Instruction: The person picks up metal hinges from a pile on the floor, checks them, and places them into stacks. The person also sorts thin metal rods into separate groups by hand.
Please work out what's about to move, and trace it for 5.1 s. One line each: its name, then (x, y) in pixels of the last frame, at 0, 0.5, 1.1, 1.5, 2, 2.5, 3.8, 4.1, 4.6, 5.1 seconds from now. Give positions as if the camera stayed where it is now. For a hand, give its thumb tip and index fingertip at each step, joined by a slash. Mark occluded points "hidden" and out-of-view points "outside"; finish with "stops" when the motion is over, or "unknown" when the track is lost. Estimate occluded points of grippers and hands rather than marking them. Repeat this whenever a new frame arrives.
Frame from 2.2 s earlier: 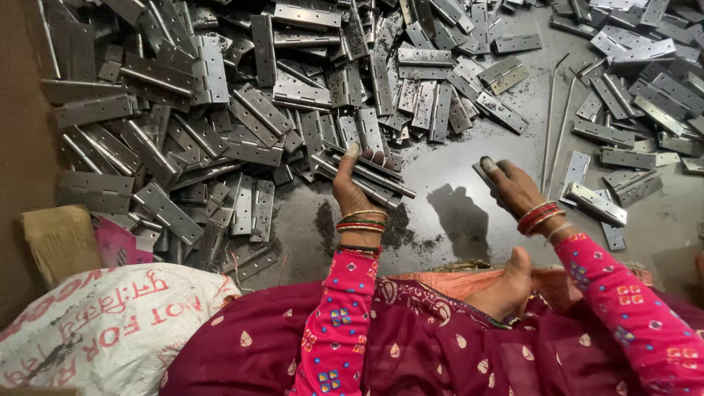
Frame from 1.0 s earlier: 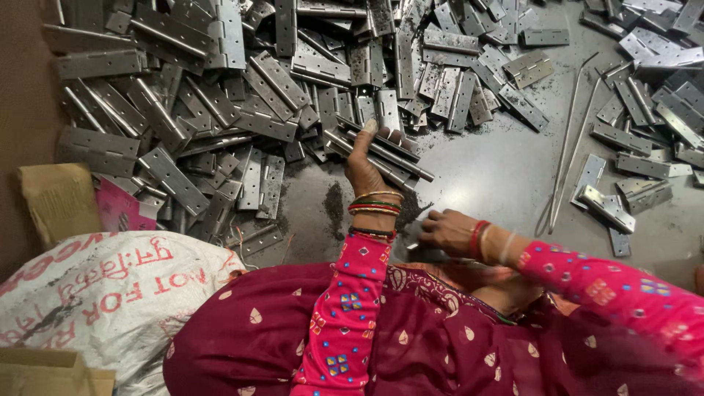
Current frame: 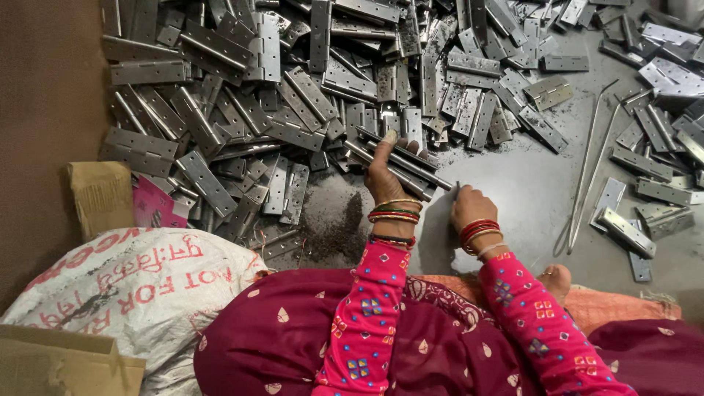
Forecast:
bent metal rod hook: (588, 165) (588, 165) (588, 165) (588, 165) (588, 165) (588, 165) (588, 165) (588, 165) (588, 165) (609, 162)
bunch of steel hinges: (399, 164) (406, 163) (427, 170) (448, 188) (515, 231) (619, 209) outside stops
folded steel hinge: (456, 192) (439, 174) (519, 154) (456, 185) hidden hidden hidden hidden hidden hidden
shiny yellowish steel hinge: (627, 233) (627, 233) (627, 233) (627, 233) (627, 233) (627, 233) (657, 215) (666, 216) stops
grey steel hinge: (639, 260) (639, 260) (639, 260) (639, 260) (639, 260) (639, 260) (639, 260) (647, 243) (703, 245) outside
left hand: (390, 135)/(399, 137) (402, 135)/(408, 136) (430, 139)/(435, 145) (462, 154)/(447, 158) (511, 190)/(500, 194) (511, 217)/(484, 200) (495, 228)/(473, 200) (496, 231)/(474, 202) (501, 228)/(477, 201) (519, 221)/(495, 194)
right hand: (449, 198)/(457, 198) (445, 191)/(453, 184) (526, 143)/(520, 144) (466, 169)/(444, 160) (520, 230)/(502, 224) (630, 200)/(614, 198) (684, 232)/(697, 236) (634, 261)/(655, 269) (649, 207)/(684, 209) (601, 189)/(584, 195)

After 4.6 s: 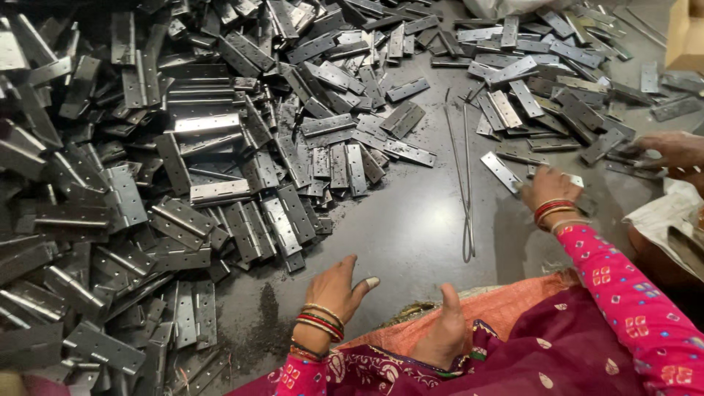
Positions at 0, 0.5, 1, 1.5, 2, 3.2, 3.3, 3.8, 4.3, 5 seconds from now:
bent metal rod hook: (463, 176) (459, 168) (367, 241) hidden hidden (353, 72) (351, 67) (346, 137) (384, 226) (353, 104)
grey steel hinge: (576, 199) (585, 187) stops
left hand: (375, 279)/(351, 259) (379, 270)/(359, 249) (368, 270)/(367, 261) (388, 198)/(397, 194) (415, 223)/(417, 212) (343, 122)/(335, 90) (342, 109)/(339, 78) (324, 213)/(326, 178) (321, 332)/(335, 281) (346, 144)/(340, 120)
right hand: (515, 187)/(543, 177) (461, 195)/(454, 203) (378, 288)/(368, 286) (469, 215)/(457, 202) (504, 218)/(493, 220) (434, 224)/(441, 220) (429, 222)/(434, 217) (435, 226)/(441, 221) (436, 226)/(442, 217) (432, 224)/(437, 215)

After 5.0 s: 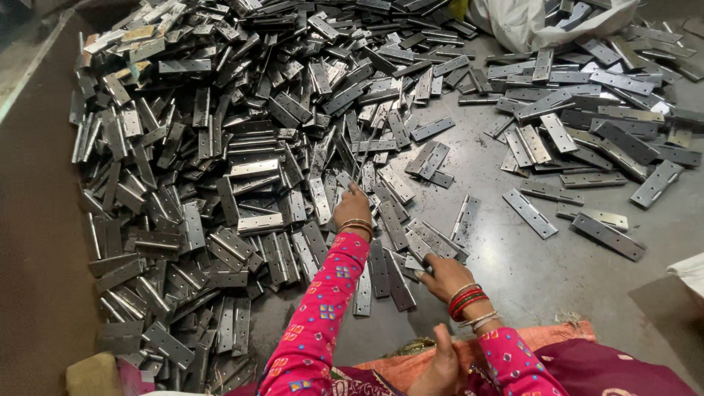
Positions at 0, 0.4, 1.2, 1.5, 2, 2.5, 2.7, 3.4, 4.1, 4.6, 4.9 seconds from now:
bent metal rod hook: (357, 167) (335, 233) (368, 155) (388, 141) (302, 261) (378, 143) (419, 136) (333, 291) (303, 235) (295, 259) (295, 259)
bunch of steel hinges: hidden hidden hidden hidden hidden hidden hidden hidden (438, 272) (435, 282) (417, 292)
left hand: (351, 201)/(347, 181) (305, 304)/(308, 272) (352, 196)/(357, 170) (376, 176)/(374, 154) (242, 350)/(246, 311) (360, 183)/(359, 170) (403, 175)/(397, 154) (283, 364)/(286, 329) (295, 286)/(277, 270) (386, 288)/(352, 279) (392, 283)/(357, 276)
right hand: (420, 276)/(429, 267) (419, 280)/(428, 271) (415, 280)/(424, 269) (418, 276)/(427, 266) (408, 290)/(418, 279) (410, 281)/(418, 267) (410, 278)/(418, 265) (443, 264)/(454, 253) (443, 289)/(471, 258) (432, 298)/(466, 262) (418, 302)/(454, 292)

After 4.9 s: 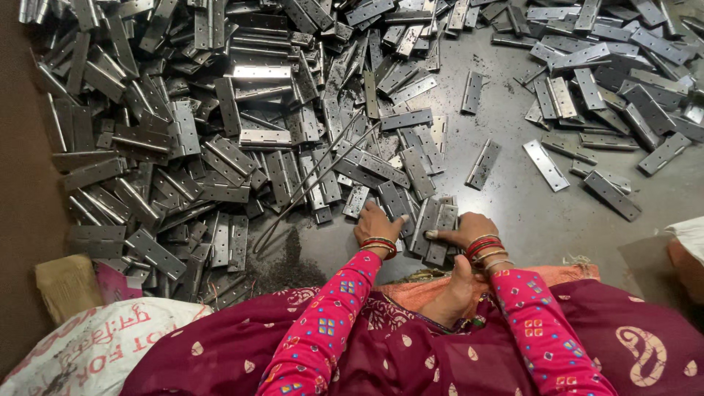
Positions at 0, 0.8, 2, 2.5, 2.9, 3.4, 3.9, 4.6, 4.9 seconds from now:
bunch of steel hinges: (429, 229) (418, 226) (414, 209) (423, 197) (414, 214) (420, 205) (416, 214) (415, 207) (414, 216)
left hand: (406, 218)/(371, 208) (421, 220)/(393, 219) (397, 222)/(397, 193) (398, 208)/(406, 181) (397, 231)/(401, 200) (403, 220)/(409, 189) (410, 227)/(414, 202) (406, 234)/(404, 201) (413, 208)/(395, 209)
right hand: (431, 237)/(462, 233) (430, 223)/(435, 220) (419, 226)/(427, 201) (430, 211)/(429, 194) (421, 234)/(421, 220) (429, 221)/(434, 192) (424, 222)/(417, 209) (420, 223)/(417, 210) (421, 200)/(404, 196)

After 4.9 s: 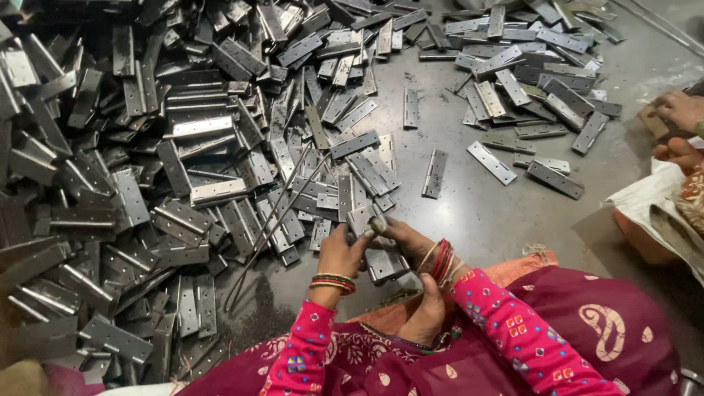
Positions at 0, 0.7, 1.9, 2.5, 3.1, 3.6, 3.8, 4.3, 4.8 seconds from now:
bunch of steel hinges: (375, 240) (542, 72) (530, 87) stops
small stack of steel hinges: hidden hidden (329, 225) (327, 211) (272, 206) (298, 189) (301, 211) stops
open steel hinge: (416, 259) (416, 259) (412, 240) (356, 181) (343, 194) (332, 205) (354, 173) hidden hidden
left hand: (373, 232)/(357, 237) (374, 243)/(360, 228) (360, 232)/(341, 228) (333, 201)/(336, 201) (275, 189)/(274, 185) (302, 182)/(297, 185) (293, 188)/(299, 190) (287, 189)/(295, 189) (294, 191)/(299, 193)
right hand: (377, 224)/(362, 222) (558, 52)/(554, 55) (411, 257)/(428, 229) (359, 155)/(366, 160) (328, 248)/(332, 225) (331, 190)/(328, 198) (342, 176)/(351, 195) (362, 179)/(366, 176) (367, 163)/(381, 160)

